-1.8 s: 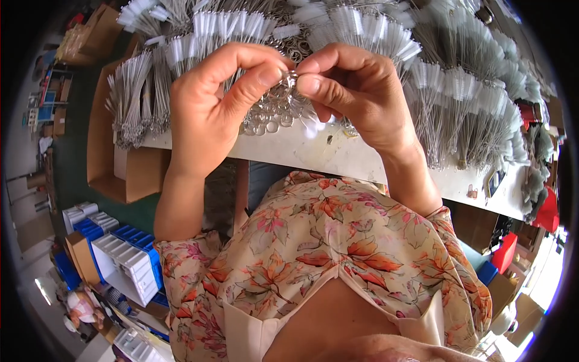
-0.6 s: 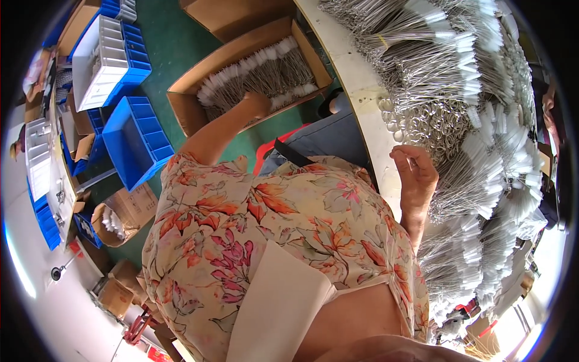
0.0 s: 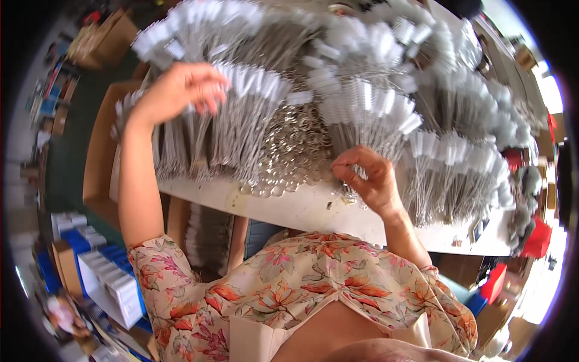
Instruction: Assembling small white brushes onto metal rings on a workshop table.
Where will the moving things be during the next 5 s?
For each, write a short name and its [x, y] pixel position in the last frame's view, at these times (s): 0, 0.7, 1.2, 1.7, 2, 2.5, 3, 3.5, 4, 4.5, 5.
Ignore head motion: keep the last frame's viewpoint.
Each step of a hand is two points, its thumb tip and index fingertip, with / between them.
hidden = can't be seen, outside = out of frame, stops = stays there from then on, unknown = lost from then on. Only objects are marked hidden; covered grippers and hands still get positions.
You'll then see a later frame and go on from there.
bunch of white wire brushes: hidden hidden hidden hidden outside [303, 38] [408, 89] [335, 184] [301, 193] [415, 213] [396, 213]
left hand: [217, 90]/[225, 87] [195, 39]/[191, 39] [266, 42]/[258, 41] [260, 35]/[257, 40] outside [291, 60]/[291, 73] [392, 114]/[400, 94] [338, 173]/[350, 164] [325, 235]/[339, 139] [310, 177]/[313, 167] [295, 156]/[297, 152]
right hand: [339, 172]/[337, 165] [405, 63]/[404, 63] [456, 46]/[448, 46] [434, 83]/[437, 85] [481, 73]/[478, 72] [469, 94]/[470, 93] [416, 92]/[395, 86] [367, 133]/[354, 132] [310, 193]/[302, 193] [370, 211]/[371, 212] [352, 193]/[350, 190]

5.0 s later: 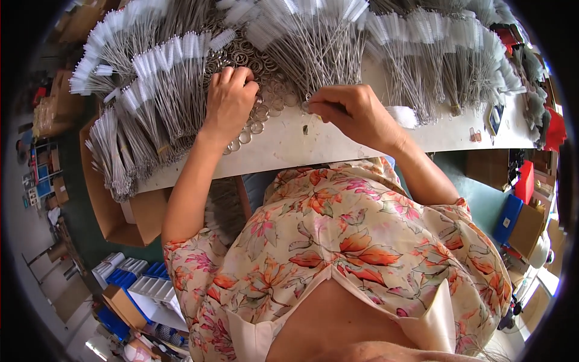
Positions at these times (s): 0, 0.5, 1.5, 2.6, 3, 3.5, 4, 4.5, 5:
bunch of white wire brushes: [385, 114] [271, 85] [366, 82] [239, 125] [328, 123] [331, 132] [324, 134] stops
metal ring: hidden [241, 74] [243, 118] [222, 118] [256, 137] [261, 145] [265, 151] stops
left hand: [253, 97]/[253, 92] [230, 68]/[233, 69] [242, 135]/[242, 97] [224, 125]/[214, 94] [232, 127]/[235, 102] [131, 121]/[132, 128] [105, 120]/[108, 115] [175, 82]/[173, 85] [146, 67]/[147, 52]
right hand: [319, 107]/[317, 105] [277, 87]/[274, 84] [277, 148]/[257, 136] [243, 123]/[243, 124] [269, 133]/[268, 127] [281, 156]/[274, 151] [326, 27]/[334, 24] [433, 13]/[421, 16] [391, 59]/[401, 56]

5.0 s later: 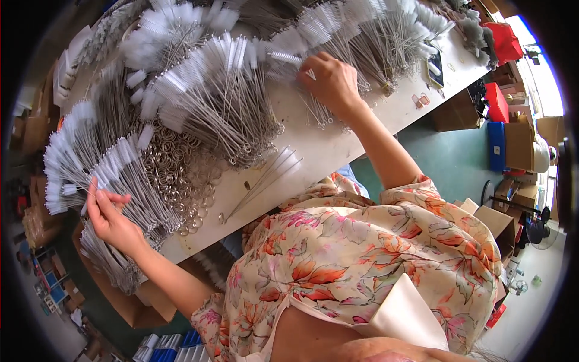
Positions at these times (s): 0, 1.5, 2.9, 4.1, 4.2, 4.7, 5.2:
bunch of white wire brushes: [264, 182] [264, 182] hidden [205, 207] [196, 209] [192, 216] [180, 204]
metal ring: [222, 218] [222, 218] hidden [172, 217] [164, 220] [145, 211] [149, 209]
bunch of white wire brushes: [90, 195] [126, 172] [239, 227] [203, 214] [165, 212] [172, 234] [168, 224]
left hand: [99, 192]/[94, 177] [140, 177]/[148, 157] [246, 231]/[230, 220] [172, 223]/[154, 208] [163, 228]/[137, 216] [135, 227]/[118, 200] [145, 212]/[145, 200]

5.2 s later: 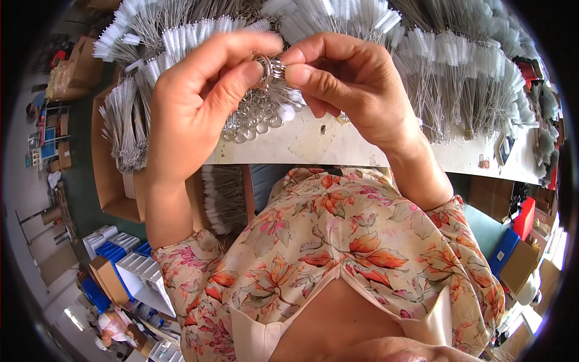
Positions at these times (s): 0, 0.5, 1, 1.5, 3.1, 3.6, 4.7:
bunch of white wire brushes: [279, 94] [265, 102] [173, 170] [221, 209] hidden hidden hidden
metal ring: [261, 68] [254, 65] [159, 134] hidden hidden hidden hidden
bunch of white wire brushes: [279, 94] [262, 106] [165, 184] [219, 211] hidden hidden hidden
left hand: [265, 64]/[267, 56] [221, 57]/[242, 54] [137, 149]/[149, 141] [243, 186]/[243, 183] [152, 9]/[144, 13] [222, 2]/[216, 2] outside
right hand: [291, 75]/[285, 73] [275, 87]/[269, 80] [258, 142]/[257, 133] [287, 159]/[286, 157] outside outside outside

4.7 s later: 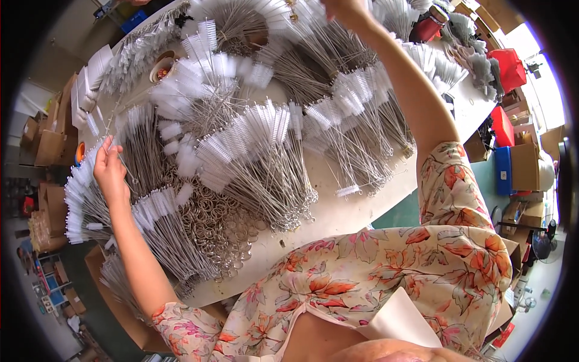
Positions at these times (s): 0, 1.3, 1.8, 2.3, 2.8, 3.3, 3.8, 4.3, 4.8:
bunch of white wire brushes: [98, 125] [247, 149] [342, 173] [327, 240] [365, 212] [293, 256] [330, 224] [248, 261] [245, 259]
metal ring: hidden hidden hidden hidden hidden [265, 259] [262, 274] [247, 278] [237, 269]
left hand: [113, 147]/[110, 137] [255, 203]/[243, 192] [320, 242]/[318, 239] [320, 263]/[317, 259] [254, 236]/[250, 236] [254, 264]/[250, 261] [260, 290]/[254, 283] [249, 290]/[237, 285] [234, 282]/[231, 265]
right hand: outside [263, 220]/[241, 196] [349, 219]/[340, 219] [326, 257]/[327, 257] [318, 241]/[316, 236] [280, 284]/[275, 278] [281, 291]/[277, 293] [255, 292]/[253, 288] [256, 285]/[254, 280]

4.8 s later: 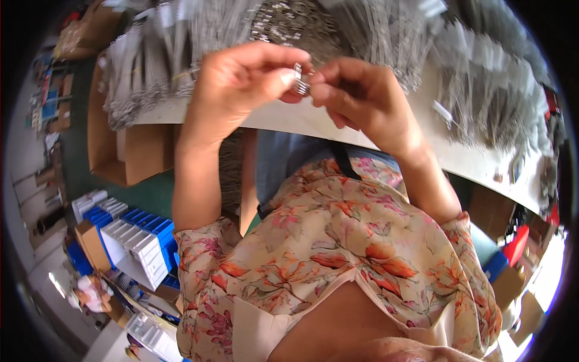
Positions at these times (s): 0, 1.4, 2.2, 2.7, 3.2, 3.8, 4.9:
bunch of white wire brushes: [302, 86] [382, 116] [382, 116] [382, 116] [382, 116] hidden [395, 119]
metal ring: [298, 74] [304, 119] [304, 119] [304, 119] hidden hidden [301, 101]
bunch of white wire brushes: hidden outside outside outside [309, 90] [349, 121] [322, 126]
left hand: [291, 74]/[303, 56] [220, 2]/[206, 12] outside [242, 2]/[262, 2] [392, 47]/[392, 37] [376, 200]/[409, 43] [297, 96]/[305, 85]
right hand: [318, 100]/[314, 97] outside [534, 117]/[532, 111] unknown

